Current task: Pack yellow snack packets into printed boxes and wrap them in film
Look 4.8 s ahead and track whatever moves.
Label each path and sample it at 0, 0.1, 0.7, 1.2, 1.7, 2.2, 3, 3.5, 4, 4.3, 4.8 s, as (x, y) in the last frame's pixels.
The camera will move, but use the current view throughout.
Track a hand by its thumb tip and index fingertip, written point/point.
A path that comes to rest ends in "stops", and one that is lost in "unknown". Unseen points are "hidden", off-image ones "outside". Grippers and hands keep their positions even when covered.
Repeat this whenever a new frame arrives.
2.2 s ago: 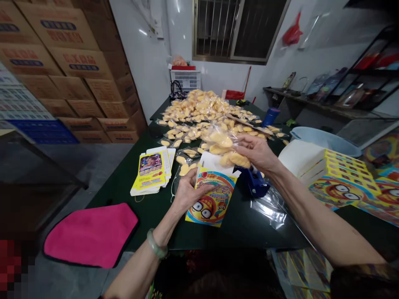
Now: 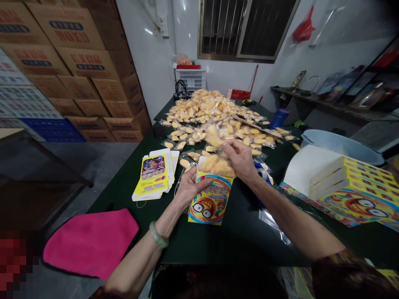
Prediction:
yellow cartoon-printed snack box: (210, 198) (211, 194) (214, 194) (216, 207) (213, 209) (213, 223) (207, 203) (209, 205) (218, 203) (224, 202) (227, 204)
bunch of yellow snack packets: (216, 155) (218, 154) (206, 155) (200, 164) (200, 165) (209, 171) (205, 174) (206, 174) (212, 174) (221, 178) (224, 183)
left hand: (215, 182)/(211, 169) (213, 181)/(209, 168) (214, 168)/(201, 163) (216, 184)/(205, 166) (217, 181)/(201, 170) (212, 188)/(203, 178) (210, 186)/(196, 161) (208, 187)/(196, 165) unknown
right hand: (222, 145)/(221, 148) (226, 140)/(227, 143) (210, 148)/(214, 144) (202, 161)/(199, 153) (203, 159)/(202, 152) (215, 149)/(216, 155) (218, 176)/(220, 169) (219, 179)/(220, 169) (227, 178)/(229, 168) (235, 181)/(233, 174) (238, 180)/(227, 174)

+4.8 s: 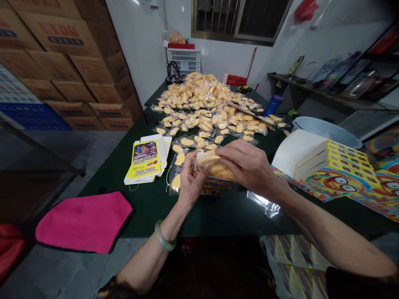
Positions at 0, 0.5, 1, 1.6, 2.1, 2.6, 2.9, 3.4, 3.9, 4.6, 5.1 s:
yellow cartoon-printed snack box: (215, 183) (211, 179) (203, 179) (171, 199) (191, 187) (193, 191) (197, 192) (195, 192) (201, 193) (203, 197) (203, 197)
yellow snack packet: hidden hidden (230, 145) (218, 142) (219, 135) (192, 175) (193, 172) (191, 174) hidden hidden hidden
left hand: (208, 171)/(200, 154) (203, 165)/(201, 157) (184, 162)/(188, 173) (144, 187)/(152, 185) (172, 170)/(178, 175) (174, 172)/(182, 179) (182, 171)/(185, 177) (179, 173)/(183, 179) (184, 181)/(185, 179) (184, 183)/(190, 184) (193, 178)/(196, 179)
right hand: (226, 159)/(215, 154) (218, 170)/(207, 166) (231, 149)/(222, 142) (217, 152)/(215, 145) (236, 127)/(238, 128) (199, 169)/(197, 171) (199, 167)/(197, 168) (198, 171)/(198, 175) (226, 171)/(223, 163) (224, 182)/(216, 184) (221, 182)/(215, 180)

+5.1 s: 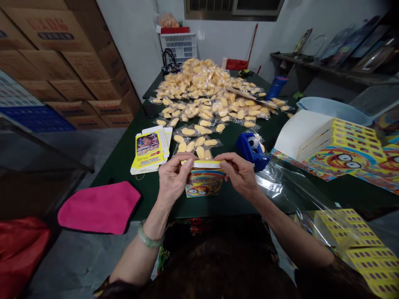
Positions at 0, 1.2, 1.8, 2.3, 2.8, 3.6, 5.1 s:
yellow cartoon-printed snack box: (204, 179) (208, 177) (209, 166) (208, 166) (210, 163) (200, 171) (306, 124)
left hand: (193, 161)/(196, 162) (200, 180)/(200, 176) (202, 167)/(198, 161) (203, 167)/(199, 160) (204, 167)/(198, 161) (205, 170)/(205, 164) (202, 171)/(204, 167)
right hand: (220, 164)/(215, 163) (220, 178)/(217, 170) (262, 154)/(264, 155) (266, 152)/(269, 157) (262, 167)/(265, 175) (205, 163)/(212, 180) (313, 120)/(312, 112)

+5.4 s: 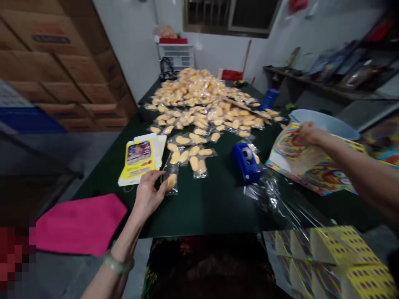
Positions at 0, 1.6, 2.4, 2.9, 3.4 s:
yellow cartoon-printed snack box: (139, 159) (192, 190) (199, 190) (197, 195) (197, 197)
left hand: (167, 180)/(166, 173) (195, 246)/(201, 176) (198, 203)/(187, 172) (177, 194)/(182, 189) (180, 183)/(177, 184)

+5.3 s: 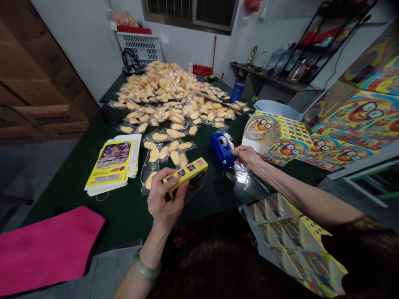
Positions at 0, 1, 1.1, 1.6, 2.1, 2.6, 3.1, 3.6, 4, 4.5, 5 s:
yellow cartoon-printed snack box: (186, 180) (189, 176) (188, 176) (196, 179) (197, 179) (176, 209) (151, 205) (145, 206) (178, 192) (167, 228) (163, 238)
bunch of yellow snack packets: (178, 158) (178, 158) (178, 158) (178, 158) (178, 158) (178, 158) (178, 158) (182, 163) (177, 140) (166, 186) (162, 188)
left hand: (185, 182)/(179, 182) (187, 178)/(180, 175) (187, 178)/(180, 175) (197, 182)/(192, 177) (192, 184)/(198, 172) (153, 177)/(152, 182) (147, 201)/(136, 190) (139, 202)/(129, 196) (169, 186)/(164, 172) (163, 215)/(160, 200) (157, 226)/(157, 210)
right hand: (229, 151)/(232, 153) (231, 159)/(233, 164) (230, 160)/(232, 165) (215, 180)/(217, 191) (196, 180)/(201, 192) (203, 217)/(188, 209) (186, 147)/(184, 163) (177, 160)/(182, 154) (185, 131)/(192, 129) (169, 185)/(175, 185) (165, 192)/(176, 186)

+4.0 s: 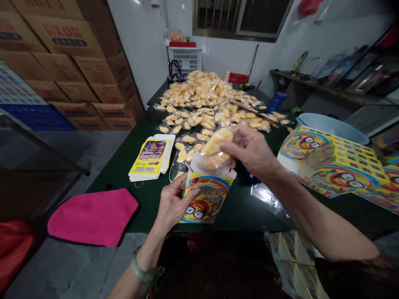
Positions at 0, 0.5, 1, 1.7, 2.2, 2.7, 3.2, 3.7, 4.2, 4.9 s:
yellow cartoon-printed snack box: (206, 196) (191, 228) (187, 236) (153, 244) (170, 219) (179, 221) (193, 227) (198, 237) (185, 202) (193, 199)
bunch of yellow snack packets: (215, 148) (195, 188) (192, 189) hidden hidden hidden hidden hidden hidden hidden
bunch of yellow snack packets: hidden (178, 181) (178, 181) (179, 179) (200, 155) (193, 192) (183, 196) (184, 165) (208, 155) (194, 181)
left hand: (199, 189)/(194, 174) (189, 215)/(187, 199) (184, 223)/(184, 208) (144, 231)/(138, 217) (162, 214)/(156, 198) (170, 219)/(167, 197) (191, 224)/(196, 200) (195, 237)/(204, 217) (178, 198)/(171, 182) (188, 198)/(180, 183)
right hand: (225, 140)/(231, 138) (197, 187)/(203, 188) (195, 193)/(205, 190) (177, 176)/(187, 178) (200, 157)/(209, 154) (202, 191)/(178, 154) (193, 194)/(196, 194) (190, 156)/(197, 155) (227, 140)/(238, 138) (208, 177)/(205, 180)

